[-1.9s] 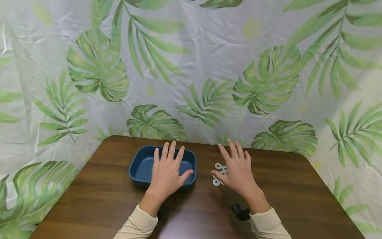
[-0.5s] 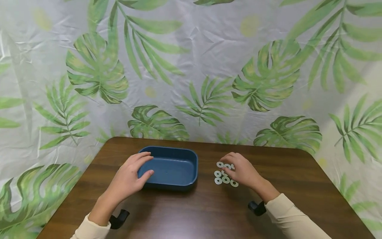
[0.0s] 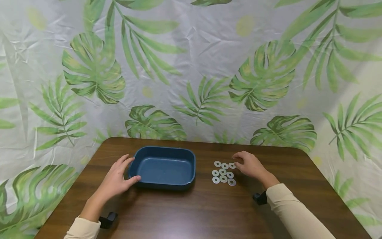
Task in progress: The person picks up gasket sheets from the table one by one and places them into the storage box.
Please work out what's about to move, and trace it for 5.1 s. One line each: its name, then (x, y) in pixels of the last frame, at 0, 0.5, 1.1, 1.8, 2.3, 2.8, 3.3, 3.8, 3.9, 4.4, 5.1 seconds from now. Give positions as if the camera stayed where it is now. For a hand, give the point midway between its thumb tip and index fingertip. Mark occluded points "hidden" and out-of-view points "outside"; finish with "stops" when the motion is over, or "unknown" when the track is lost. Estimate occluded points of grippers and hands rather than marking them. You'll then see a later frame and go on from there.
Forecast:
silver ring gasket: (232, 165) (232, 165) (232, 165) (232, 166) (232, 165) (232, 164) (233, 165) (233, 165) (233, 165) (233, 163) (218, 149)
right hand: (236, 160) (239, 161) (239, 163) (233, 164) (233, 165) (233, 164) (233, 165) (234, 165) (234, 165) (234, 163) (218, 150)

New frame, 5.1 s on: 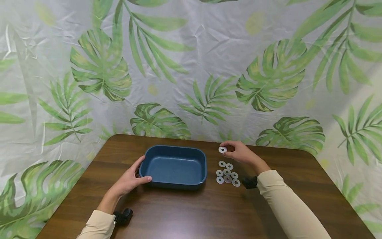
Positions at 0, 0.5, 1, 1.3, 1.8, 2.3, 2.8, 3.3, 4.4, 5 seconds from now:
silver ring gasket: (223, 149) (201, 146) (180, 151) (176, 152) (174, 152) (175, 168) stops
right hand: (223, 150) (202, 146) (182, 151) (178, 152) (176, 152) (181, 149) (201, 154) (224, 159) (240, 184) (241, 184)

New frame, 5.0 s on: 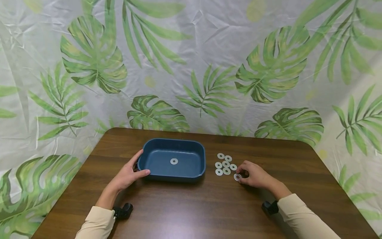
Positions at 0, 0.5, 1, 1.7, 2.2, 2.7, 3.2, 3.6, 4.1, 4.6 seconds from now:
silver ring gasket: (238, 177) (238, 177) (237, 176) (237, 176) (237, 176) (237, 168) (229, 154) (222, 146) (214, 140) (207, 138)
right hand: (239, 176) (239, 176) (238, 175) (238, 175) (238, 176) (237, 169) (231, 155) (222, 147) (215, 140) (207, 139)

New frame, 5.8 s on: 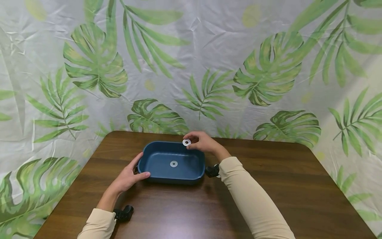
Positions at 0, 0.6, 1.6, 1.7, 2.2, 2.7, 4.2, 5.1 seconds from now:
silver ring gasket: (187, 142) (186, 159) stops
right hand: (188, 143) (189, 142) (209, 147) (211, 147) (220, 151) (222, 156) stops

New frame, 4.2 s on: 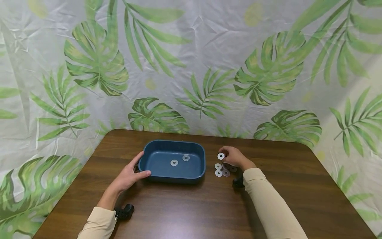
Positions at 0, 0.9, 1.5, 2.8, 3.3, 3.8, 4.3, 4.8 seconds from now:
silver ring gasket: (221, 156) (219, 155) (210, 148) (185, 153) (186, 169) stops
right hand: (223, 156) (220, 156) (212, 148) (187, 154) (188, 153) (196, 154) (217, 156) (236, 164)

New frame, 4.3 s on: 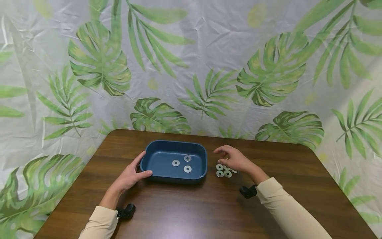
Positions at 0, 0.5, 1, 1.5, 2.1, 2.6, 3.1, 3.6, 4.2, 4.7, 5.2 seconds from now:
silver ring gasket: (235, 170) (235, 170) (235, 170) (234, 169) (234, 169) (235, 169) (234, 169) (235, 169) (235, 165) (233, 155) (225, 148)
right hand: (219, 157) (238, 165) (236, 169) (237, 170) (237, 170) (237, 169) (235, 168) (236, 169) (236, 165) (234, 156) (226, 149)

